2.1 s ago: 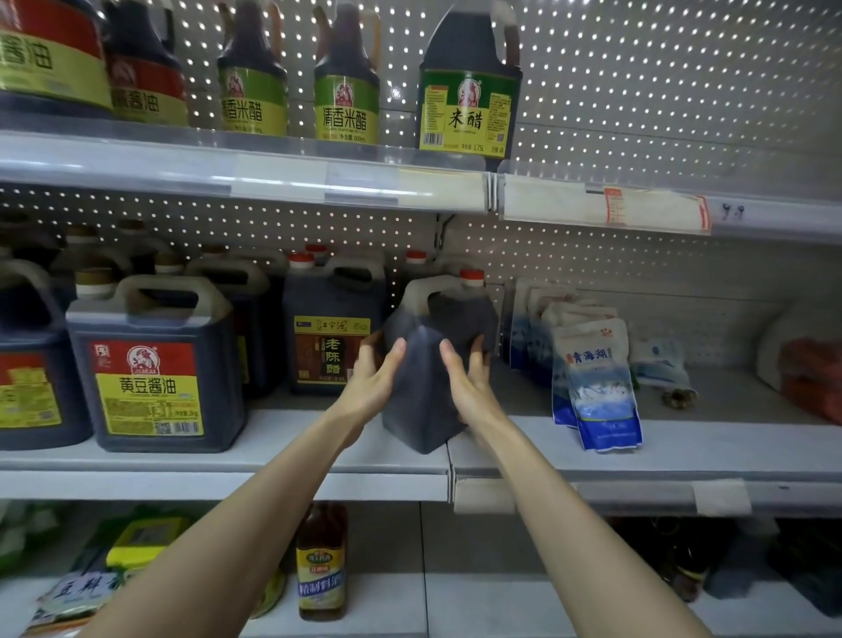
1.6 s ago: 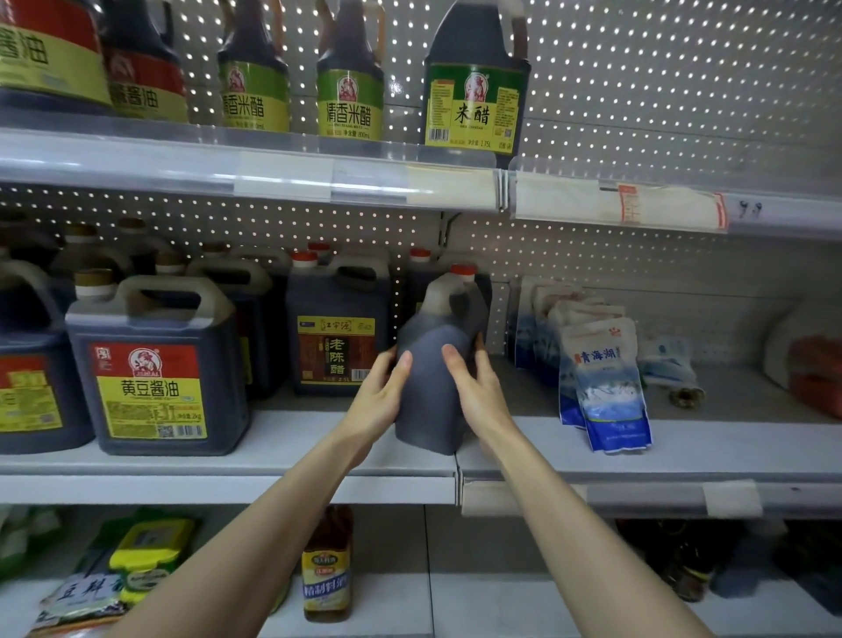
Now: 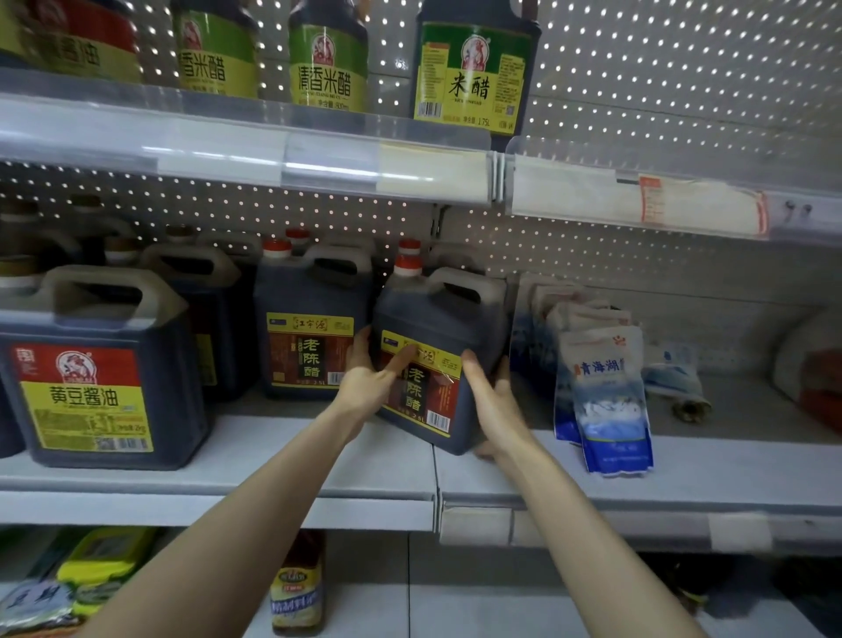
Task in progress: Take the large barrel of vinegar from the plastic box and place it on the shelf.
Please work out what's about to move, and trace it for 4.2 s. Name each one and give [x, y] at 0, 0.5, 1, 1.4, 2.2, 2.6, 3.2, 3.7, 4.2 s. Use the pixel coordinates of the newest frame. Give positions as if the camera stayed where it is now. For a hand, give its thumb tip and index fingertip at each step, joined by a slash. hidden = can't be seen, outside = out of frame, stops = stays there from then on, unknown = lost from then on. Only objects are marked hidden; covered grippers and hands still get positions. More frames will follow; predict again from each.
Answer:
red-capped dark vinegar jug: [435, 358] [444, 344] [444, 336] [444, 335] [457, 332] stops
left hand: [414, 344]/[376, 322] [432, 343]/[391, 325] [418, 336]/[389, 316] [418, 333]/[392, 316] [365, 357]/[351, 345] [91, 572]/[113, 517] outside outside outside
right hand: [465, 354]/[487, 355] [486, 334]/[479, 340] [481, 323]/[479, 330] [482, 321]/[476, 327] [465, 348]/[471, 343] [238, 529]/[273, 503] outside outside outside

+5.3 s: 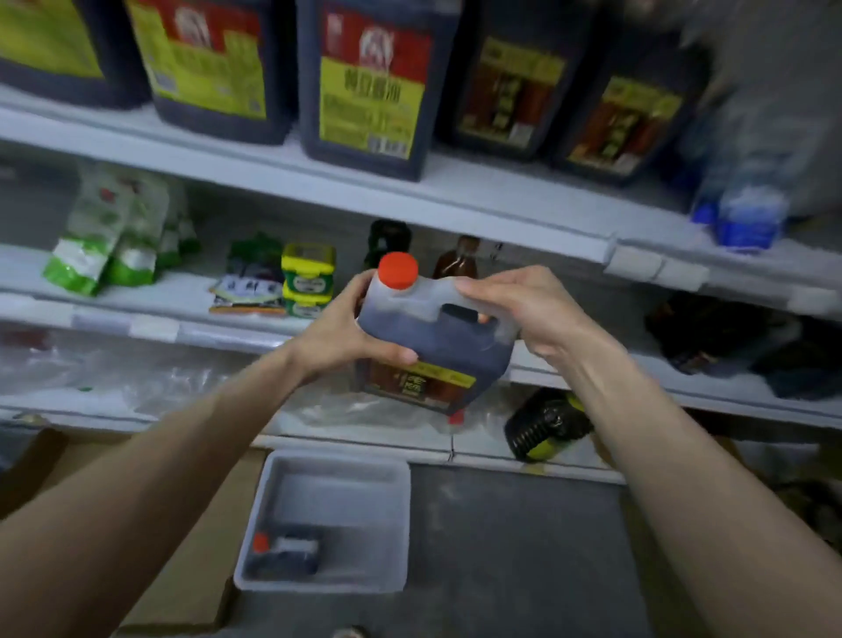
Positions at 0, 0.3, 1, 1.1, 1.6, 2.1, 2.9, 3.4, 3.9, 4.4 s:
red-capped dark vinegar jug: [432, 342] [586, 192] [599, 81] [584, 82] [562, 88] [552, 96] [542, 92] [539, 91] [543, 89] [546, 82]
left hand: [415, 362]/[396, 282] [566, 200]/[530, 105] [607, 72]/[540, 26] [595, 72]/[535, 27] [558, 46]/[528, 33] [526, 80]/[492, 59] [517, 93]/[492, 78] [513, 122]/[484, 92] [514, 122]/[482, 93] [512, 129]/[469, 97]
right hand: [450, 283]/[463, 313] [651, 67]/[667, 114] outside outside outside [593, 91]/[590, 94] [574, 105]/[575, 106] [570, 113]/[572, 109] [572, 108]/[570, 109] [565, 123]/[577, 122]

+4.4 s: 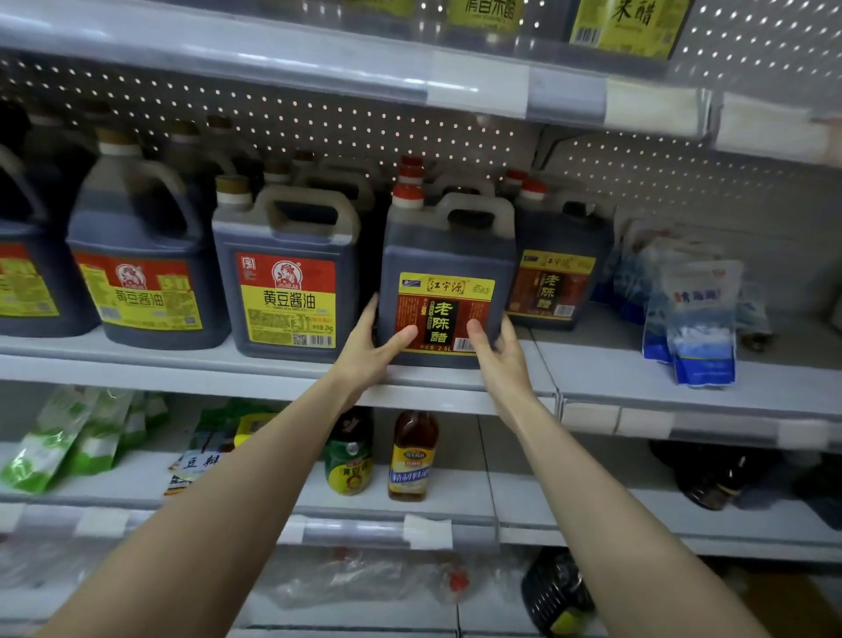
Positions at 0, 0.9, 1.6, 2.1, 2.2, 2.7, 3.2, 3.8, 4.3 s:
red-capped dark vinegar jug: hidden outside outside outside outside outside outside [830, 332] [717, 297]
left hand: [419, 324]/[386, 293] outside/[208, 630] outside outside outside outside [345, 614]/[343, 469] [630, 342]/[576, 249] [612, 313]/[564, 253]
right hand: [464, 317]/[487, 303] [285, 633]/[295, 617] outside outside outside outside [379, 518]/[443, 551] [709, 244]/[725, 247] [649, 240]/[652, 239]

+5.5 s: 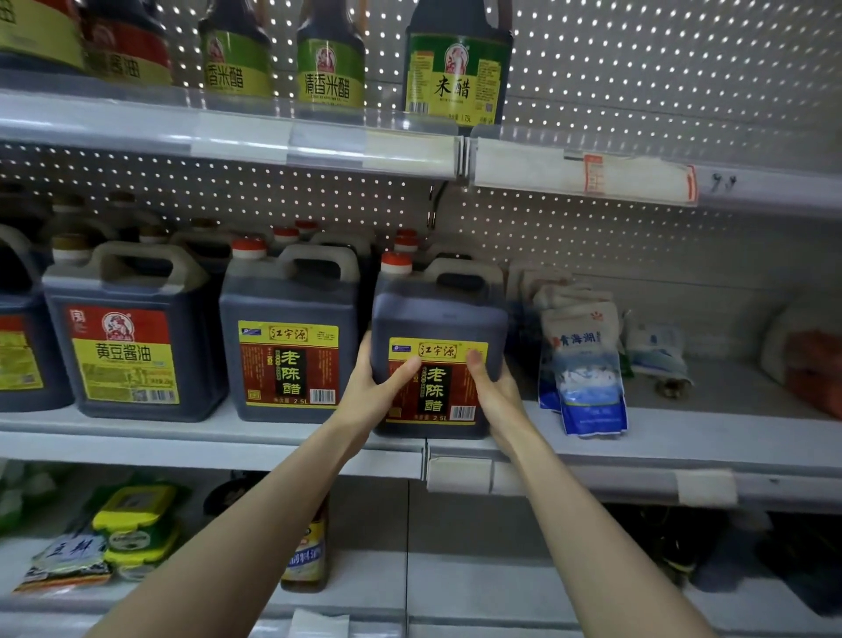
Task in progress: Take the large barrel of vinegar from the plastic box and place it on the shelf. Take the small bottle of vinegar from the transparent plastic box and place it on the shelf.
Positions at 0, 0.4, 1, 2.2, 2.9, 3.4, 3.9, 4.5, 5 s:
red-capped dark vinegar jug: [437, 350] [441, 347] [443, 346] [444, 345] [439, 334] [399, 302] [399, 302] hidden hidden
left hand: [421, 359]/[390, 324] [422, 355]/[401, 328] [422, 376]/[404, 346] [422, 375]/[404, 348] [405, 352]/[374, 319] [130, 70]/[150, 56] unknown
right hand: [464, 349]/[472, 343] [470, 345]/[477, 344] [472, 350]/[478, 351] [473, 351]/[479, 349] [484, 338]/[511, 323] [377, 88]/[408, 92] unknown

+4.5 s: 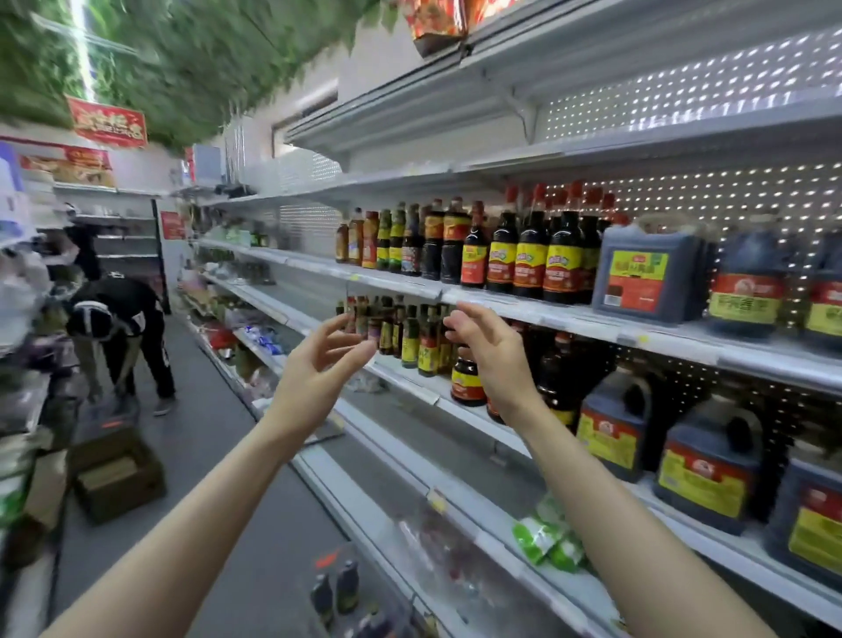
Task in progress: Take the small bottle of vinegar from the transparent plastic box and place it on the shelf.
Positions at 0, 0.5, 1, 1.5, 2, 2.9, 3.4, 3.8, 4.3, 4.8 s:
gold-capped rice vinegar jug with green and yellow label: hidden [368, 624] [368, 624] [368, 624] [368, 624] [368, 621] [358, 595] [359, 524] [360, 399] [346, 325]
left hand: [371, 341]/[357, 307] [286, 326]/[282, 312] [322, 328]/[325, 323] [357, 403]/[361, 402] [353, 506]/[355, 507] [349, 580]/[347, 583] [348, 554]/[348, 558] [353, 494]/[359, 498] [342, 387]/[378, 381] [331, 320]/[362, 305]
right hand: [452, 311]/[449, 302] [332, 313]/[333, 310] [354, 326]/[356, 326] [378, 416]/[379, 417] [367, 528]/[370, 533] [366, 597]/[374, 609] [368, 565]/[371, 578] [371, 497]/[365, 500] [363, 349]/[371, 371] [342, 276]/[338, 276]

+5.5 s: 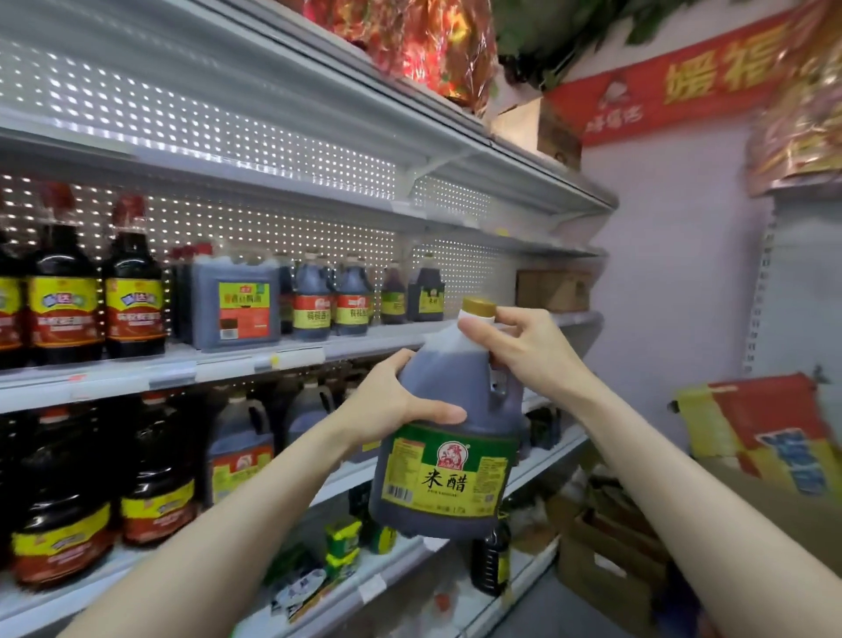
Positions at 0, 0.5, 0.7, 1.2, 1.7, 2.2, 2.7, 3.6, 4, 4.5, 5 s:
gold-capped rice vinegar jug with green and yellow label: [449, 428] [516, 335] [516, 308] [492, 287] [476, 286] [470, 289] [465, 292] stops
left hand: [462, 418]/[441, 364] [525, 328]/[508, 306] [521, 304]/[505, 287] [496, 285]/[479, 268] [482, 280]/[462, 268] [476, 281]/[455, 276] [467, 291]/[449, 289] [460, 293]/[450, 292] stops
right hand: [460, 316]/[455, 324] [519, 276]/[518, 284] [518, 259]/[521, 269] [493, 252]/[494, 256] [474, 251]/[471, 257] [468, 254]/[461, 257] [471, 280]/[465, 279] [474, 286]/[459, 290] stops

